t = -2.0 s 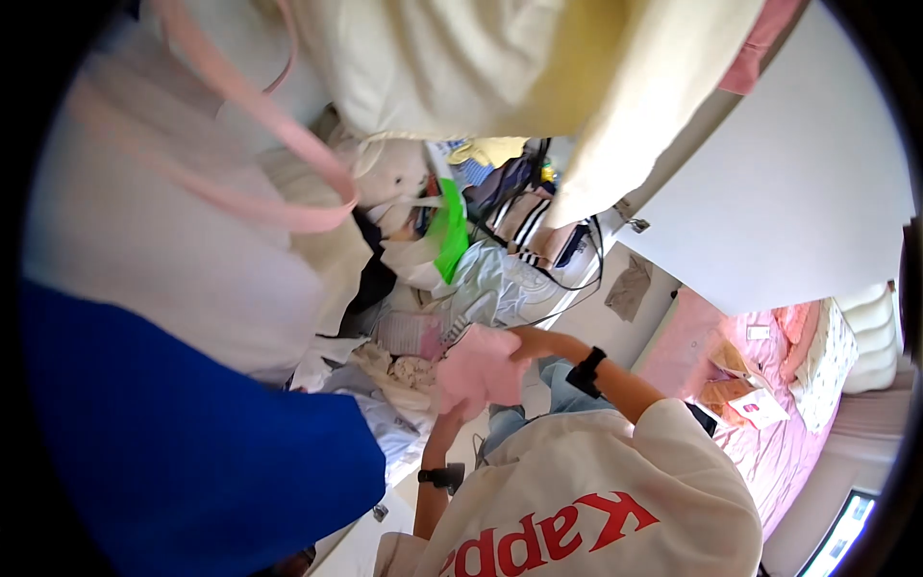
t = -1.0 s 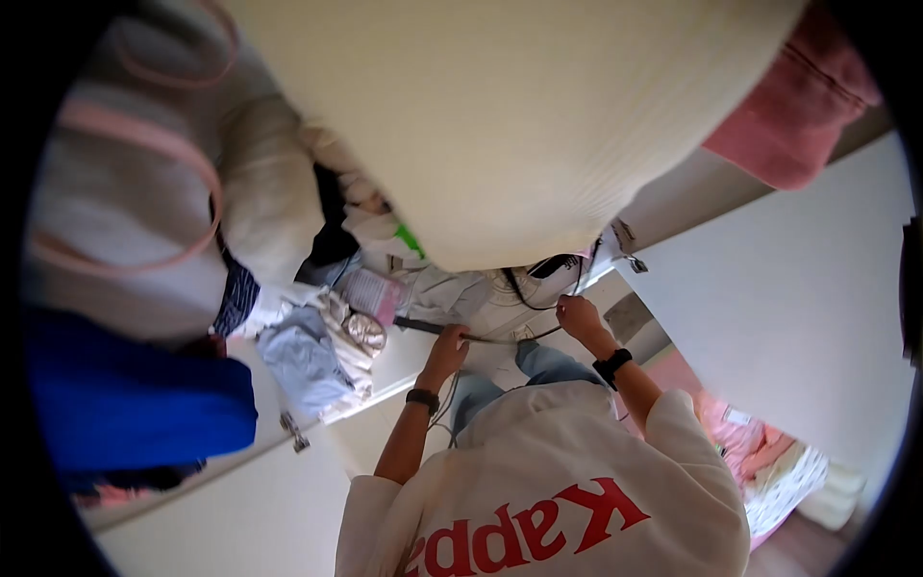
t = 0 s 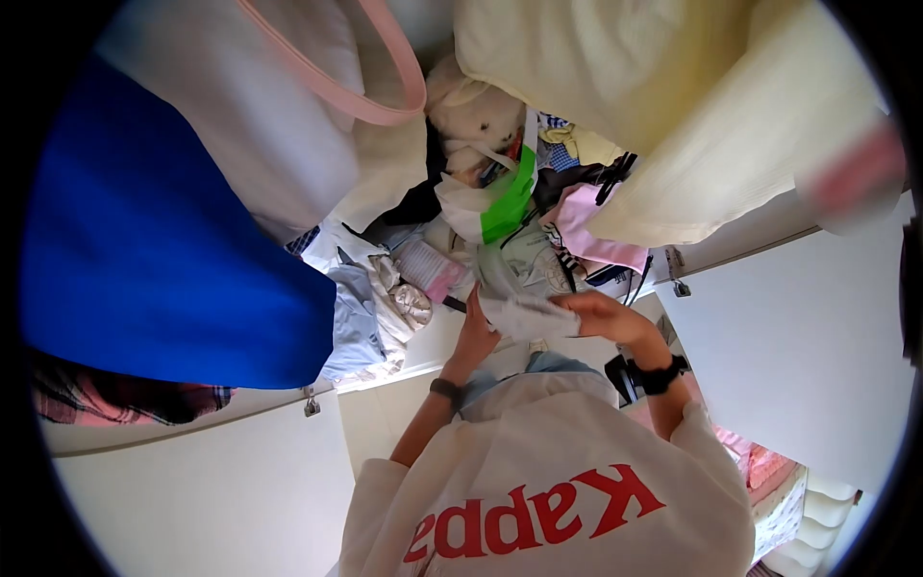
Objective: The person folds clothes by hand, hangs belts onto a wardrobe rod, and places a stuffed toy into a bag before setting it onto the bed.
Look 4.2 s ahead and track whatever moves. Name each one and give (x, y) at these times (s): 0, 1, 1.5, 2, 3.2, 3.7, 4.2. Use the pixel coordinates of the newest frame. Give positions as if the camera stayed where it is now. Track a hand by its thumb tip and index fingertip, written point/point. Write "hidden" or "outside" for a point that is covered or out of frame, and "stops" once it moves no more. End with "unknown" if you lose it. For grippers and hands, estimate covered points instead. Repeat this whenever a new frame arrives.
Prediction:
light grey garment: (522, 296) (461, 327) (457, 324) (530, 392) (495, 379) (482, 345) (499, 358)
left hand: (503, 323)/(485, 285) (405, 348)/(405, 336) (399, 355)/(399, 341) (471, 402)/(488, 344) (486, 400)/(504, 370) (460, 351)/(480, 347) (477, 357)/(503, 344)
right hand: (569, 331)/(554, 328) (515, 318)/(518, 300) (512, 311)/(515, 292) (538, 473)/(521, 457) (503, 411)/(500, 390) (492, 431)/(497, 419) (541, 333)/(531, 337)

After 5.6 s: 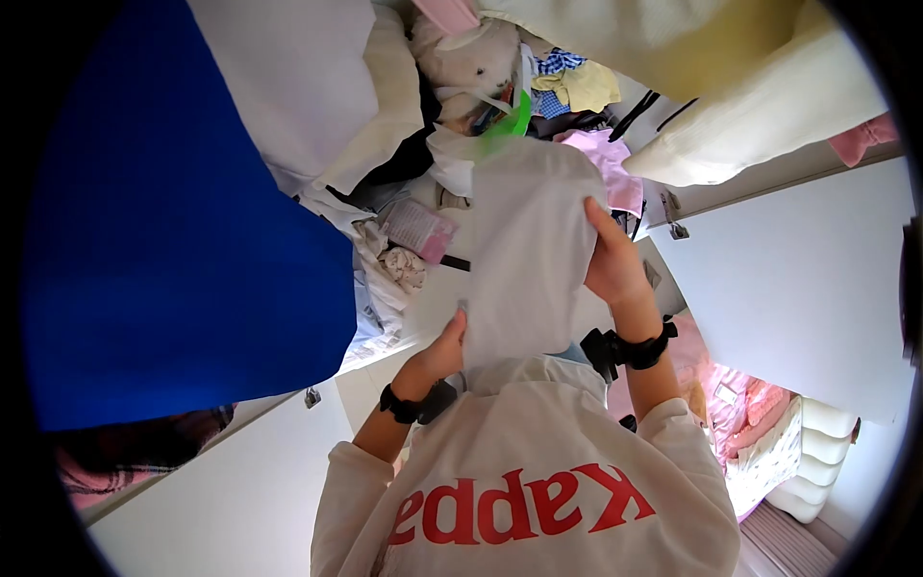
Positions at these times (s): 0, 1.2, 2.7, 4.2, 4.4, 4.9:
light grey garment: (525, 252) (586, 320) (528, 266) (622, 229) (620, 233) (657, 246)
left hand: (463, 313)/(499, 308) (538, 318)/(542, 305) (463, 225)/(463, 210) (603, 257)/(596, 261) (603, 272)/(596, 271) (624, 278)/(610, 241)
right hand: (591, 201)/(554, 193) (524, 337)/(505, 323) (545, 314)/(527, 313) (616, 268)/(602, 236) (618, 258)/(610, 240) (655, 245)/(647, 230)

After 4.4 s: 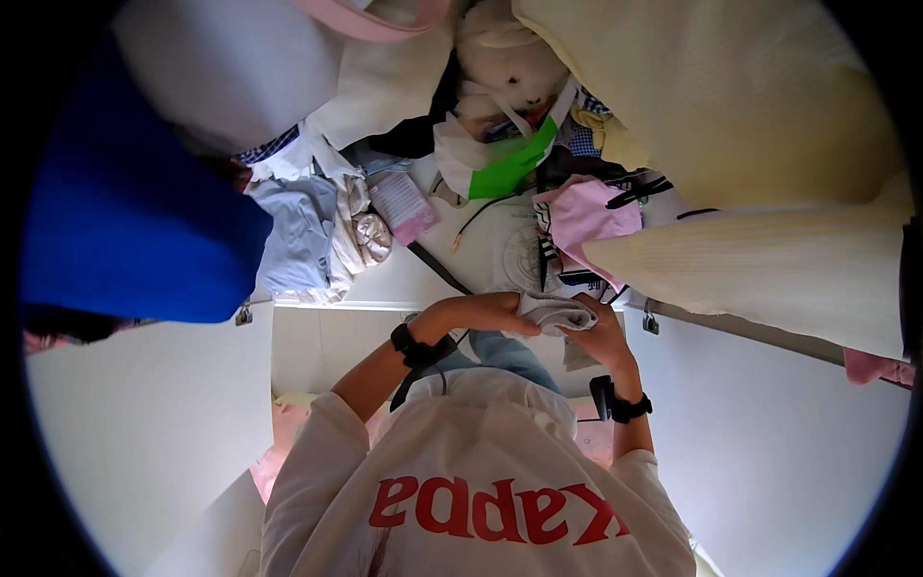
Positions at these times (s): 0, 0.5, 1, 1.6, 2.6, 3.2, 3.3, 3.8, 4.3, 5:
light grey garment: (554, 313) (582, 332) (610, 264) (576, 252) (595, 247) stops
wide black belt: (440, 270) (440, 270) (440, 270) (448, 285) (479, 293) (511, 298) (518, 299) (493, 312) (441, 289) (291, 361)
thin black belt with gold buckle: (480, 211) (480, 211) (480, 211) (480, 211) (480, 211) (561, 293) (560, 294) (510, 222) (480, 235) (397, 318)
black belt with silver buckle: hidden hidden hidden hidden hidden hidden hidden hidden (487, 224) (403, 299)
left hand: (535, 336)/(534, 328) (553, 351)/(563, 307) (583, 257)/(578, 232) (450, 295)/(453, 283) (443, 268)/(418, 251) (443, 243)/(469, 248) (461, 245)/(494, 254) (498, 249)/(513, 253) (465, 266)/(470, 276) (333, 402)/(337, 402)
right hand: (561, 327)/(563, 307) (600, 335)/(601, 316) (640, 252)/(647, 237) (580, 214)/(597, 195) (528, 331)/(536, 310) (562, 350)/(574, 347) (560, 354)/(571, 350) (514, 357)/(510, 343) (550, 245)/(562, 217) (606, 177)/(577, 179)

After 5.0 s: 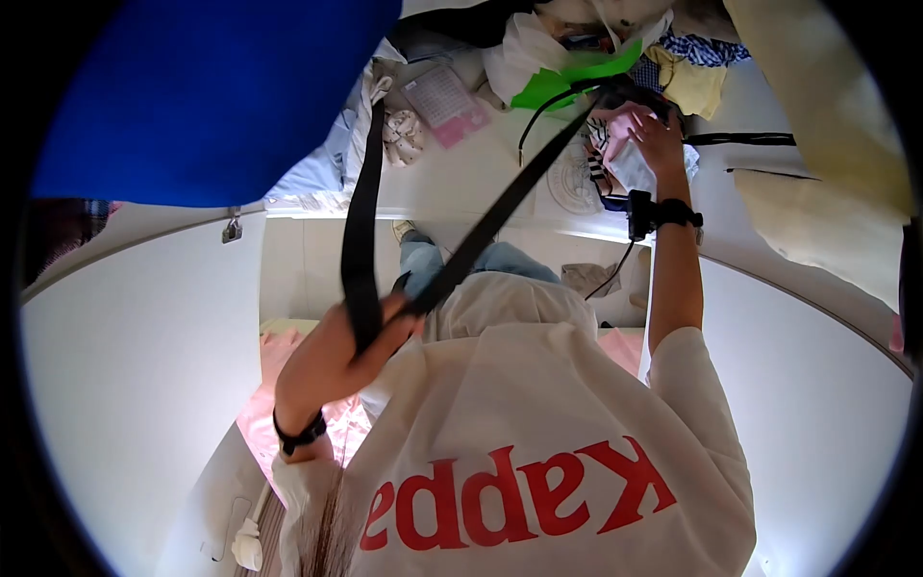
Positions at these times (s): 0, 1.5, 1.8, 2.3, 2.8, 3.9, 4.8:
wide black belt: (361, 274) (404, 254) (460, 264) (465, 344) (370, 396) (291, 391) (299, 506)
thin black belt with gold buckle: (498, 216) (479, 235) (511, 251) (547, 316) (482, 377) (606, 458) (444, 491)
black belt with silver buckle: (519, 190) (527, 210) (548, 233) (513, 244) (408, 323) (344, 313) (312, 478)
left hand: (406, 334)/(406, 333) (442, 242)/(465, 246) (474, 228)/(494, 239) (501, 350)/(495, 356) (395, 383)/(404, 389) (307, 365)/(316, 377) (291, 480)/(310, 490)
right hand: (672, 113)/(641, 107) (491, 286)/(481, 282) (510, 312)/(502, 308) (571, 224)/(530, 219) (591, 272)/(558, 240) (845, 441)/(864, 416) (455, 453)/(435, 427)

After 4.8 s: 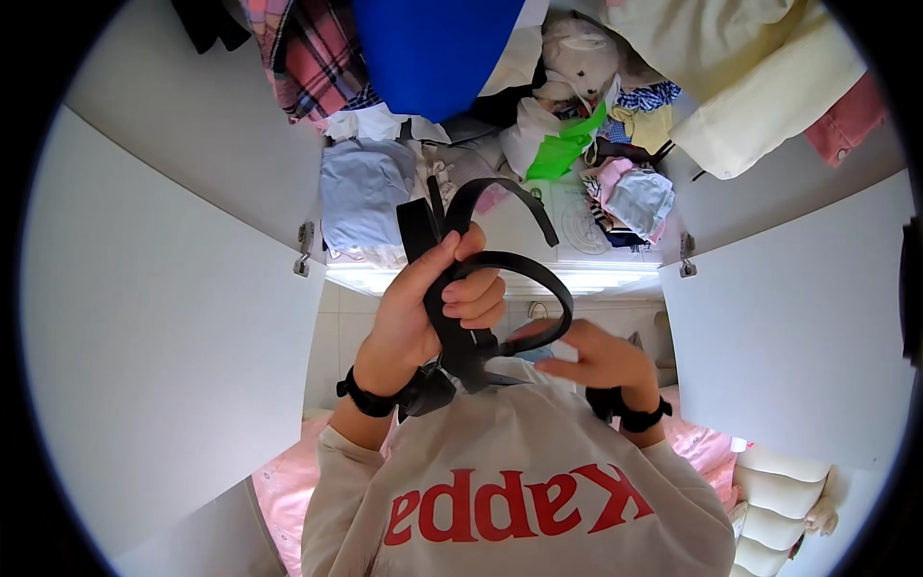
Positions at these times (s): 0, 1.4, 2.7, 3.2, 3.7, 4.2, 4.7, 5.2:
wide black belt: (436, 281) (436, 252) (460, 266) (446, 300) (454, 308) (424, 257) (513, 313) (501, 323)
thin black belt with gold buckle: (555, 288) (571, 257) (674, 318) (681, 374) (602, 393) (676, 338) (624, 264) (593, 269)
black belt with silver buckle: (483, 188) (492, 188) (490, 191) (503, 159) (469, 253) (629, 165) (565, 181) (521, 206)
left hand: (448, 229)/(453, 259) (409, 174)/(436, 166) (473, 203)/(513, 204) (431, 162)/(464, 171) (411, 175)/(466, 172) (458, 249)/(490, 289) (553, 356)/(589, 320) (550, 336)/(581, 315)
right hand: (543, 360)/(524, 328) (656, 322)/(645, 317) (841, 382)/(822, 393) (661, 395)/(627, 382) (571, 403)/(558, 397) (648, 319)/(648, 273) (595, 257)/(578, 237) (564, 265)/(547, 244)

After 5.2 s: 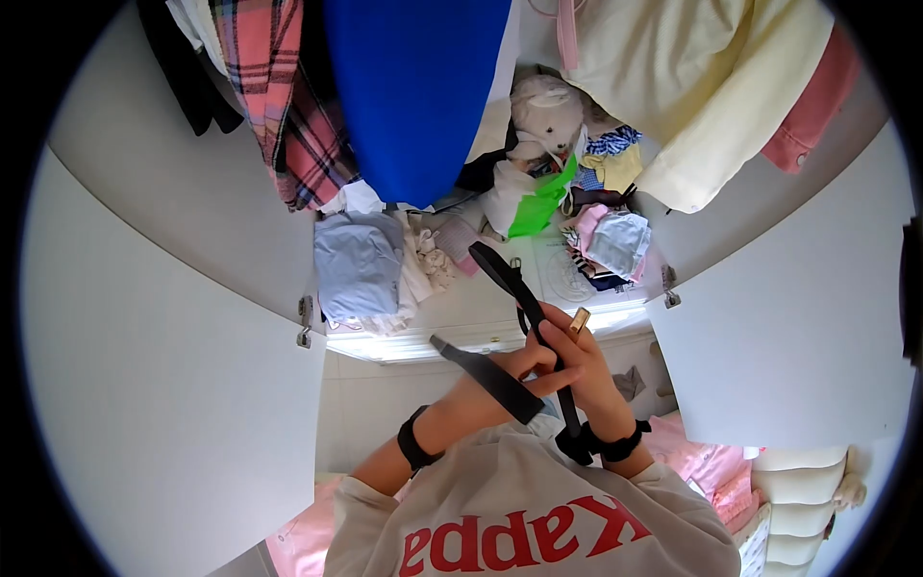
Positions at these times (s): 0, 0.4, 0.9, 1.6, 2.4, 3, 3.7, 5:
wide black belt: (498, 382) (477, 394) (462, 324) (421, 322) (507, 348) (552, 331) (590, 207) (553, 237)
thin black belt with gold buckle: (574, 325) (577, 324) (602, 324) (626, 296) (548, 318) (652, 211) (650, 218) (682, 211)
black belt with silver buckle: (505, 277) (511, 294) (546, 324) (569, 297) (530, 310) (595, 279) (593, 284) (568, 281)
left hand: (543, 388)/(568, 367) (534, 382)/(553, 370) (539, 337)/(533, 326) (384, 271)/(429, 290) (556, 458)/(545, 461) (461, 428)/(457, 427) (516, 328)/(523, 340) (500, 325)/(516, 303)
right hand: (548, 326)/(532, 308) (543, 319)/(525, 296) (566, 312)/(524, 281) (582, 273)/(545, 267) (531, 324)/(481, 338) (625, 203)/(591, 203) (621, 196)/(561, 182) (622, 143)/(582, 109)

